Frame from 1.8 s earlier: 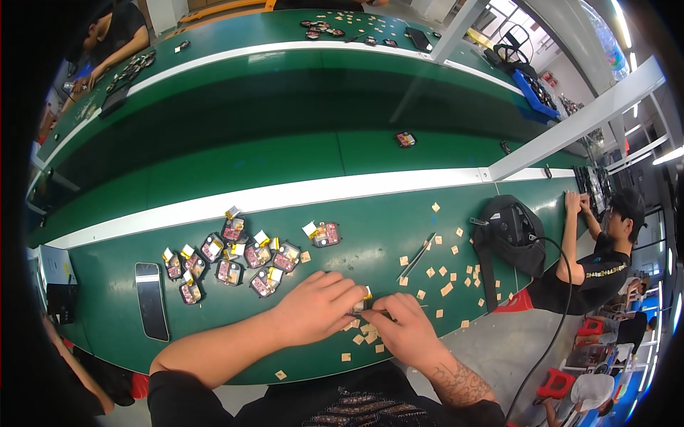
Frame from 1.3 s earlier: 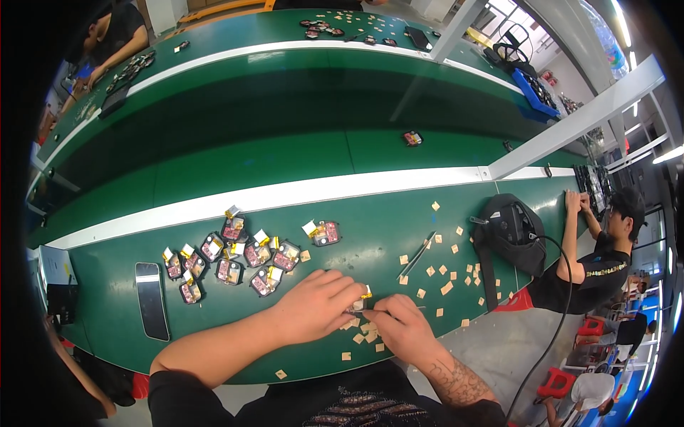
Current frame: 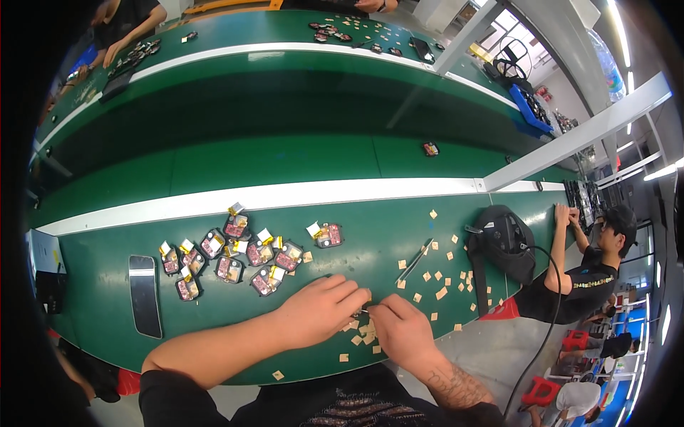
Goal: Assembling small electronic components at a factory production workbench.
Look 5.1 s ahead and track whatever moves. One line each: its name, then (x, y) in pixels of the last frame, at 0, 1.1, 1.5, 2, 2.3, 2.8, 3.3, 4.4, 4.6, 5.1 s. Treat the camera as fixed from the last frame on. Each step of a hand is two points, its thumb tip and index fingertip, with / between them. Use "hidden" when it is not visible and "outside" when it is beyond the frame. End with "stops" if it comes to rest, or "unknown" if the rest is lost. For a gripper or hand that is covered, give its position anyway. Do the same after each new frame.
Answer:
black watch module with red circuit board: (360, 309) (372, 308) (364, 312) (367, 312) (366, 316) (368, 319) (365, 318) (363, 174) (356, 156) (385, 155)
black watch module with red circuit board: (328, 235) (328, 235) (328, 235) (328, 235) (328, 235) (328, 235) (328, 235) (328, 235) (328, 235) (353, 271)
thin metal tweezers: (371, 310) (384, 305) (387, 313) (386, 318) (381, 323) (381, 321) (379, 324) hidden hidden hidden
left hand: (349, 321)/(366, 297) (350, 325)/(360, 310) (350, 326)/(355, 315) (349, 327)/(355, 316) (348, 327)/(354, 315) (351, 327)/(361, 311) (351, 329)/(360, 312) (328, 182)/(334, 161) (325, 158)/(332, 134) (343, 282)/(354, 249)
right hand: (378, 320)/(374, 313) (369, 308)/(368, 291) (374, 314)/(373, 303) (378, 322)/(371, 305) (372, 321)/(366, 305) (366, 318)/(367, 304) (367, 322)/(364, 310) (409, 296)/(408, 288) (416, 304)/(418, 300) (396, 303)/(395, 289)

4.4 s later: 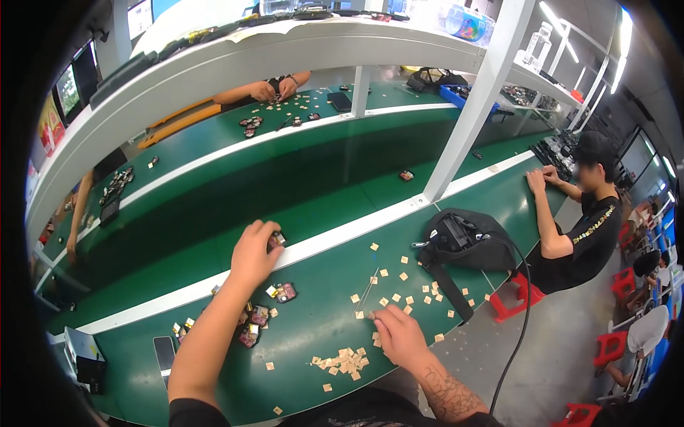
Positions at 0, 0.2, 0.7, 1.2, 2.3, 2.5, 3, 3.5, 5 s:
black watch module with red circuit board: (277, 240) (273, 228) (278, 223) stops
black watch module with red circuit board: (284, 292) (284, 292) (313, 314) (320, 334) (316, 335) (315, 336) (307, 334) (306, 334) (298, 334)
left hand: (279, 252)/(277, 235) (272, 234)/(270, 215) (314, 326)/(313, 298) (324, 353)/(322, 318) (327, 352)/(331, 327) (328, 353)/(331, 330) (326, 354)/(327, 347) stops
right hand: (375, 323)/(372, 316) (387, 328)/(386, 324) (365, 332)/(356, 321) (350, 344)/(338, 333) (342, 345)/(337, 331) (343, 346)/(338, 337) (351, 344)/(339, 334) (343, 345)/(332, 333) (344, 340)/(341, 324)

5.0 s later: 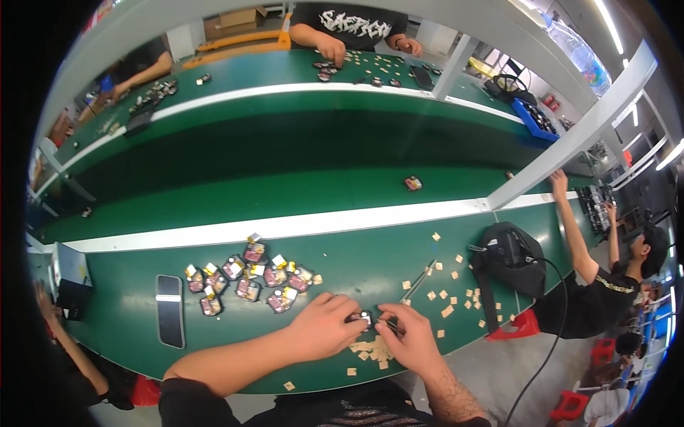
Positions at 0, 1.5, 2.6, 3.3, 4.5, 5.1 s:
black watch module with red circuit board: (361, 318) (374, 177) stops
black watch module with red circuit board: (300, 280) (365, 307) (369, 309) (371, 317) stops
thin metal tweezers: (391, 325) (400, 328) (386, 309) (403, 324) (384, 327) (389, 325)
left hand: (352, 334)/(359, 326) (353, 324)/(370, 284) (355, 330)/(362, 321) stops
right hand: (380, 325)/(382, 308) (392, 326)/(387, 316) (370, 310)/(372, 296) (390, 327)/(386, 314) (379, 328)/(377, 314) (378, 324)/(376, 314)

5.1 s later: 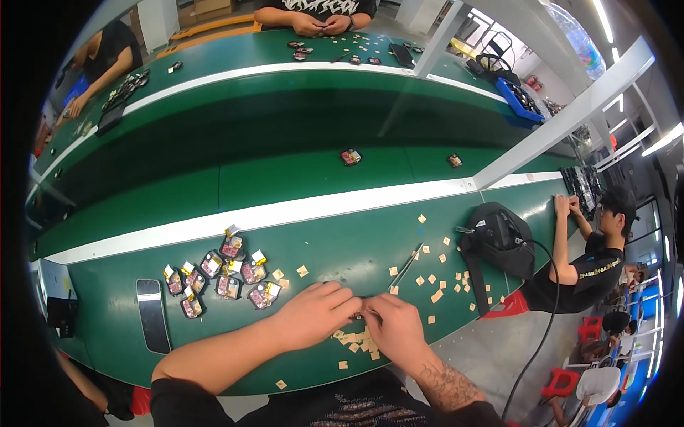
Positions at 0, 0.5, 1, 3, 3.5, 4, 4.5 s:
black watch module with red circuit board: (358, 311) (380, 309) (362, 257) (289, 160) stops
black watch module with red circuit board: (264, 295) (264, 295) hidden (345, 306) (348, 308) (347, 313) (345, 307)
thin metal tweezers: (378, 312) (381, 310) (392, 299) hidden (375, 316) (367, 314) (380, 313)
left hand: (350, 324)/(353, 310) (349, 320)/(360, 306) (321, 244)/(324, 235) (340, 321)/(345, 294) (341, 324)/(351, 297) (339, 324)/(345, 307) (339, 326)/(346, 316)
right hand: (367, 312)/(364, 302) (370, 309)/(375, 293) (376, 306)/(384, 290) (369, 323)/(360, 311) (363, 315)/(364, 301) (358, 315)/(354, 304) (368, 316)/(362, 304)

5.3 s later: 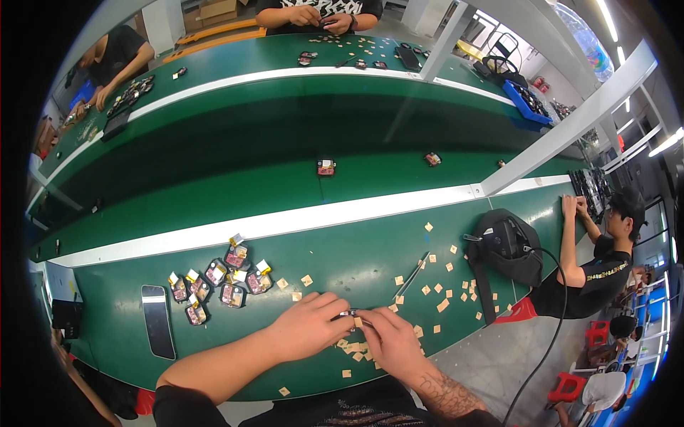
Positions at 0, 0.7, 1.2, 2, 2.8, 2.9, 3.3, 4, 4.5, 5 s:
black watch module with red circuit board: (347, 317) (353, 326) (368, 322) (398, 337) (279, 180) (285, 179) (287, 176) (320, 175) stops
black watch module with red circuit board: (259, 281) (259, 281) (259, 281) (259, 281) (259, 281) (259, 281) (259, 281) (259, 278) (293, 295) (330, 311)
left hand: (344, 336)/(345, 325) (346, 335)/(348, 321) (340, 332)/(348, 314) (332, 324)/(344, 310) (272, 186)/(274, 174) (275, 184)/(275, 172) (280, 182)/(271, 170) (258, 290)/(260, 260) (293, 297)/(299, 278) (323, 326)/(342, 289)
right hand: (364, 327)/(358, 312) (360, 326)/(359, 313) (356, 318)/(357, 312) (357, 307)/(358, 299) (380, 318)/(379, 313) (381, 319)/(379, 312) (375, 320)/(371, 313) (375, 320)/(376, 317) (383, 320)/(378, 312) (365, 330)/(349, 315)

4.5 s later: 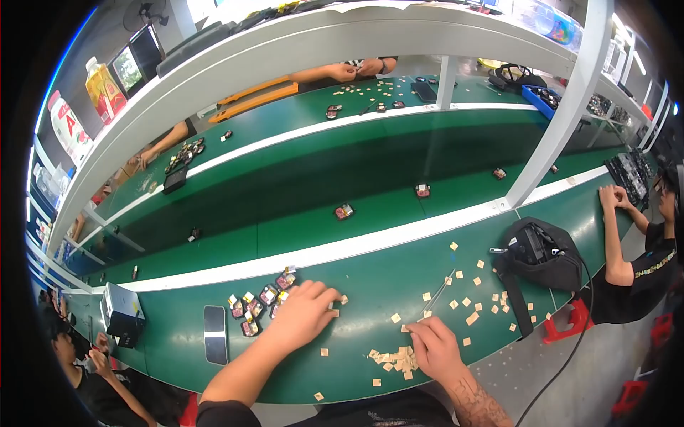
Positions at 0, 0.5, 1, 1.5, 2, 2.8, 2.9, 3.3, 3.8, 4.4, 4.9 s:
black watch module with red circuit board: (332, 312) (362, 325) (368, 326) (371, 324) (369, 327) (370, 329) (370, 330) (370, 331) (368, 328) (373, 331) (371, 323)
left hand: (335, 315)/(339, 299) (360, 341)/(375, 307) (367, 339)/(377, 316) (367, 337)/(374, 316) (366, 340)/(372, 331) (366, 342)/(371, 332) (366, 341)/(372, 331) (367, 342)/(370, 329) (367, 343)/(374, 333) (371, 339)/(377, 323) (372, 329)/(378, 320)
right hand: (415, 335)/(409, 327) (398, 344)/(382, 329) (389, 332)/(383, 325) (385, 327)/(386, 312) (393, 332)/(388, 321) (386, 337)/(380, 321) (384, 336)/(380, 322) (384, 334)/(381, 324) (394, 326)/(396, 318) (380, 333)/(384, 327) (380, 330)/(382, 324)

